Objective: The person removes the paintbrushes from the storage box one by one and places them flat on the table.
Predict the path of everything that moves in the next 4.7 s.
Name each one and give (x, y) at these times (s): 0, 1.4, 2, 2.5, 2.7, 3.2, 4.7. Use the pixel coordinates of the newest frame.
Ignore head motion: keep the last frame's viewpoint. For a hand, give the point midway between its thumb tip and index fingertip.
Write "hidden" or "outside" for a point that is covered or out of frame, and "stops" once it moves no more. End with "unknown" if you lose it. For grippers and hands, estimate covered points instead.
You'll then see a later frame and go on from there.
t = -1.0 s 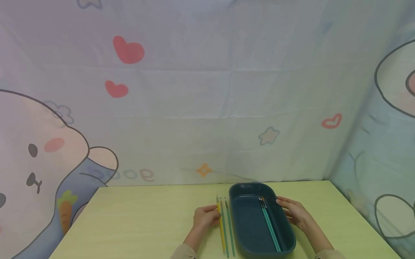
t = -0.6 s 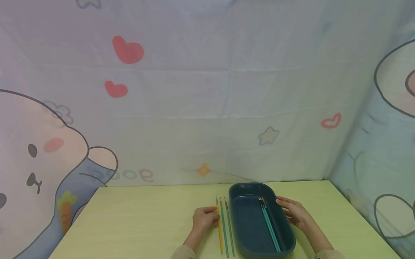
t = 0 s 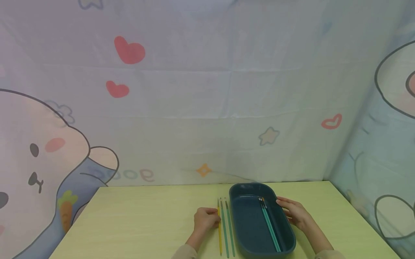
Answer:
left hand: (217, 209) (217, 211) (216, 210) (214, 207) (216, 206) (220, 204) (233, 198)

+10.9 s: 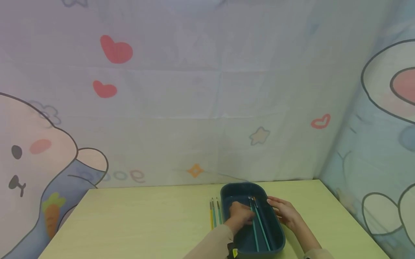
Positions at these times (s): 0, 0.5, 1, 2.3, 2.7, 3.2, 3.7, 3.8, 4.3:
teal paintbrush: (254, 224) (254, 222) (253, 219) (242, 218) (239, 218) (234, 220) (229, 222) (228, 222) (224, 224)
left hand: (247, 208) (247, 204) (247, 200) (236, 197) (233, 198) (228, 199) (224, 201) (223, 201) (220, 203)

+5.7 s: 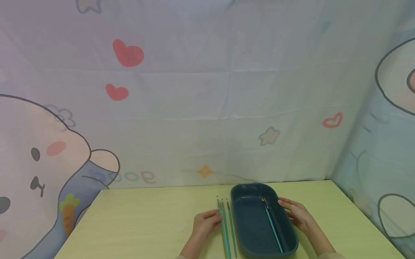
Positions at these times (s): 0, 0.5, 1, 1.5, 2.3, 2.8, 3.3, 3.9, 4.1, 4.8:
teal paintbrush: (222, 227) (219, 228) (219, 230) (220, 230) (220, 230) (220, 231) (220, 231) (224, 240) stops
left hand: (218, 208) (216, 210) (216, 211) (216, 211) (216, 211) (216, 211) (215, 210) (214, 206) (215, 204) (227, 200)

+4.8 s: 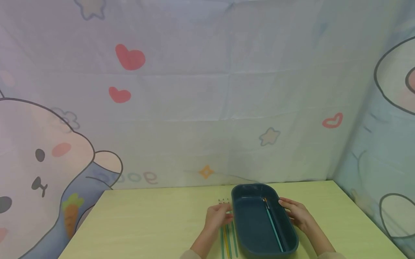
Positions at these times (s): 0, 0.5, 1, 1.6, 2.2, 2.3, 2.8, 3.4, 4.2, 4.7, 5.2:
left hand: (228, 200) (234, 196) (240, 196) (246, 195) (253, 196) (254, 196) (259, 196) (262, 198) (259, 197) (262, 203) (262, 207)

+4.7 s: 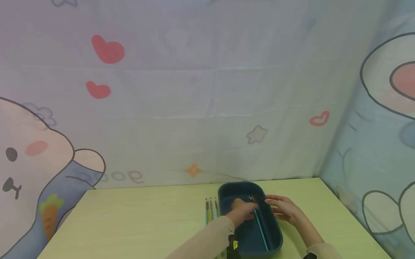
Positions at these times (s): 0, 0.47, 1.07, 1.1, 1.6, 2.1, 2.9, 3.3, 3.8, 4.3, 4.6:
teal paintbrush: (259, 224) (259, 224) (259, 224) (259, 224) (257, 225) (256, 225) (253, 222) (250, 218) (247, 220) (243, 221) (239, 219)
left hand: (249, 202) (249, 205) (252, 209) (252, 209) (251, 208) (252, 208) (247, 203) (243, 197) (241, 198) (237, 198) (233, 197)

